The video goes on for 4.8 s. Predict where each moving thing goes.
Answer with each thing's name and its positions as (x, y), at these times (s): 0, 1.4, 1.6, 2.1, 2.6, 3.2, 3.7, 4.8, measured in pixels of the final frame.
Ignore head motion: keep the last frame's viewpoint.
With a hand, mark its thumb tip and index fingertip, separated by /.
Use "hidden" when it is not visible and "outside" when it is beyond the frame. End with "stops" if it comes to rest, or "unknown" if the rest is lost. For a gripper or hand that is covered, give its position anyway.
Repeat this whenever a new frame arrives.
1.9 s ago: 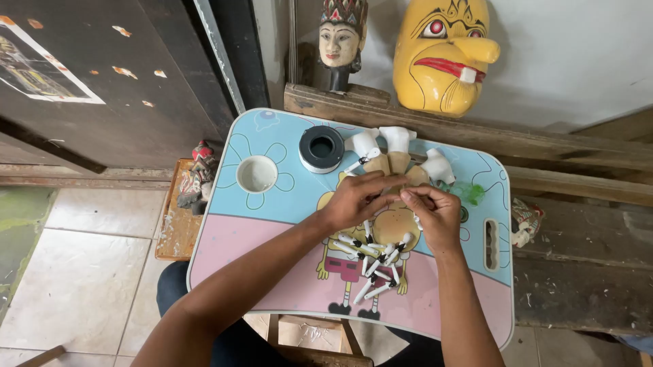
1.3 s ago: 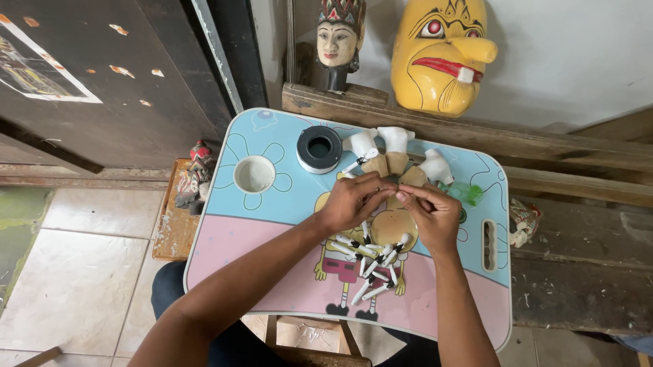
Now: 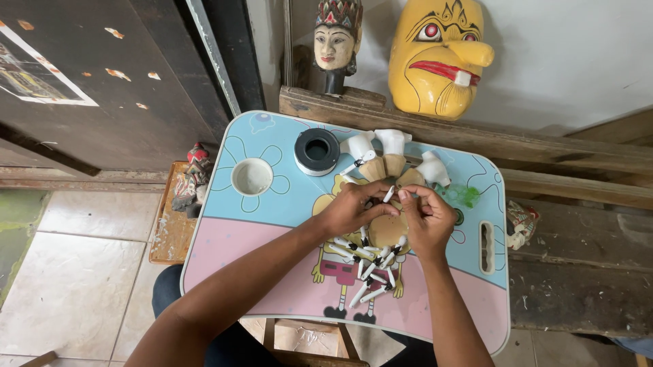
left hand: (396, 211)/(399, 195) (396, 210)/(400, 189) (398, 211)/(402, 190) (394, 210)/(395, 183) (397, 209)/(397, 181) (397, 202)/(394, 188) (394, 199)/(397, 192) (392, 195)/(388, 184)
right hand: (404, 192)/(404, 189) (399, 194)/(398, 192) (399, 194)/(397, 193) (398, 194)/(398, 192) (396, 195)/(400, 186) (399, 194)/(398, 190) (423, 185)/(417, 188) (402, 193)/(400, 190)

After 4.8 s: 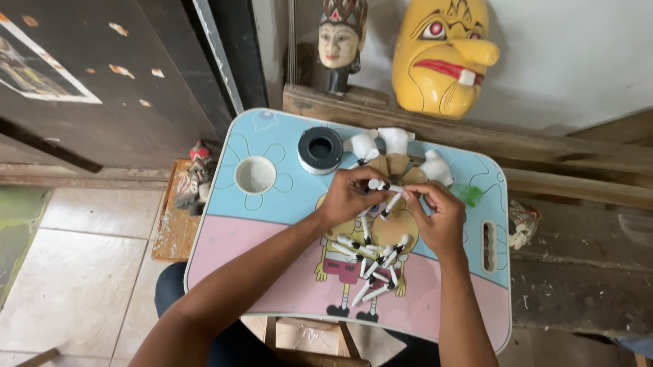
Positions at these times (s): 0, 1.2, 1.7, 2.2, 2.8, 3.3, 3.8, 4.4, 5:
white jointed puppet arm with black bands: (395, 196) (402, 184) (402, 185) (405, 188) (406, 190) (399, 180) (401, 183) (395, 182) (391, 176)
left hand: (395, 194)/(392, 184) (395, 187)/(397, 184) (394, 190)/(393, 189) (393, 192)/(395, 186) (399, 199)/(404, 192) (393, 191)/(395, 188) (395, 195)/(394, 185) (391, 185)/(393, 188) (392, 181)/(391, 180)

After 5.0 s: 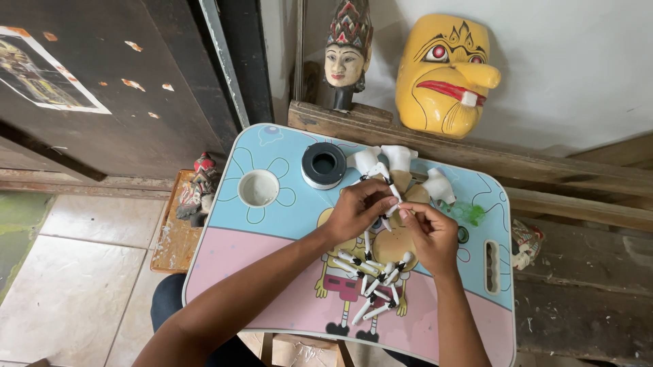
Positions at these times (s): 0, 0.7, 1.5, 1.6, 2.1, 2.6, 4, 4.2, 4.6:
white jointed puppet arm with black bands: (395, 194) (395, 201) (401, 201) (405, 201) (406, 205) (406, 205) (397, 207) (402, 204) (399, 198)
left hand: (396, 198)/(395, 197) (399, 207)/(394, 206) (403, 209)/(402, 206) (402, 212)/(403, 204) (399, 208)/(403, 206) (403, 215)/(403, 209) (396, 210)/(396, 211) (400, 218)/(397, 210) (396, 208)/(394, 198)

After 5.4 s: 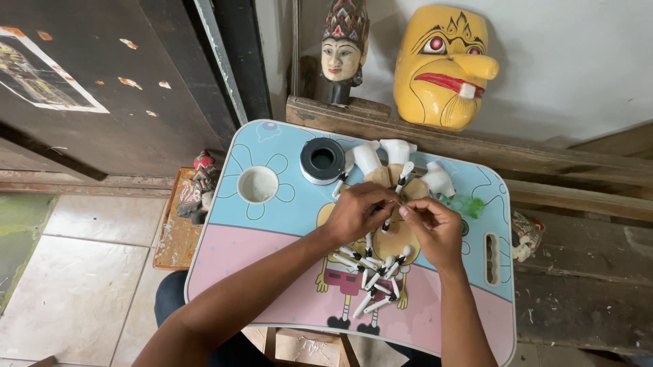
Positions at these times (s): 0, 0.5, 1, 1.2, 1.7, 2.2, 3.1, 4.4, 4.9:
left hand: (397, 204)/(402, 199) (397, 202)/(401, 199) (395, 202)/(398, 200) (397, 203)/(400, 202) (397, 204)/(401, 202) (395, 203)/(400, 200) (396, 194)/(388, 213) (396, 205)/(390, 205) (398, 206)/(393, 204)
right hand: (403, 211)/(403, 210) (423, 202)/(421, 204) (428, 201)/(428, 193) (417, 199)/(418, 190) (403, 199)/(404, 195) (403, 198)/(404, 194) (387, 213)/(389, 212) (402, 199)/(402, 197) (423, 197)/(420, 196)

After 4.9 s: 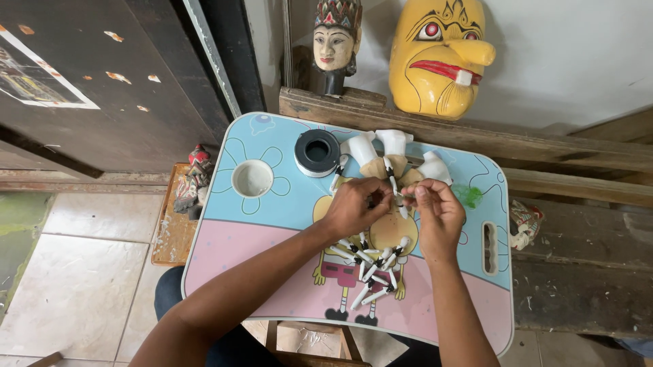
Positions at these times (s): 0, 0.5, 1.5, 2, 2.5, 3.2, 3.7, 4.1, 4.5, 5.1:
right hand: (419, 188)/(416, 187) (398, 192)/(399, 187) (404, 192)/(402, 184) (418, 191)/(421, 184) (398, 194)/(400, 189) (401, 196)/(401, 191) (398, 199)/(400, 186) (398, 200)/(401, 185) (405, 199)/(407, 187) (420, 192)/(427, 193)

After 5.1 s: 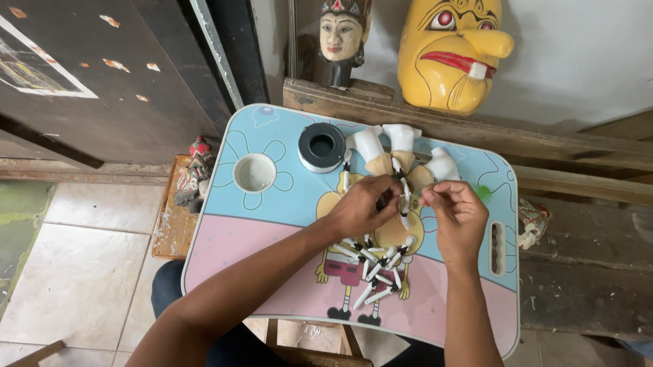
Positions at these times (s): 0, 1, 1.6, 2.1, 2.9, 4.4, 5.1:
white jointed puppet arm with black bands: (405, 191) (405, 191) (405, 191) (404, 191) (406, 189) (401, 186) (399, 178)
left hand: (399, 201)/(400, 195) (399, 201)/(398, 197) (397, 201)/(398, 196) (398, 200)/(397, 196) (398, 199)/(398, 196) (396, 190)/(393, 175) (400, 188)/(389, 176)
right hand: (428, 190)/(435, 191) (438, 186)/(434, 195) (436, 189)/(447, 174) (425, 189)/(432, 187) (407, 195)/(417, 183) (381, 224)/(375, 227) (397, 191)/(397, 188)

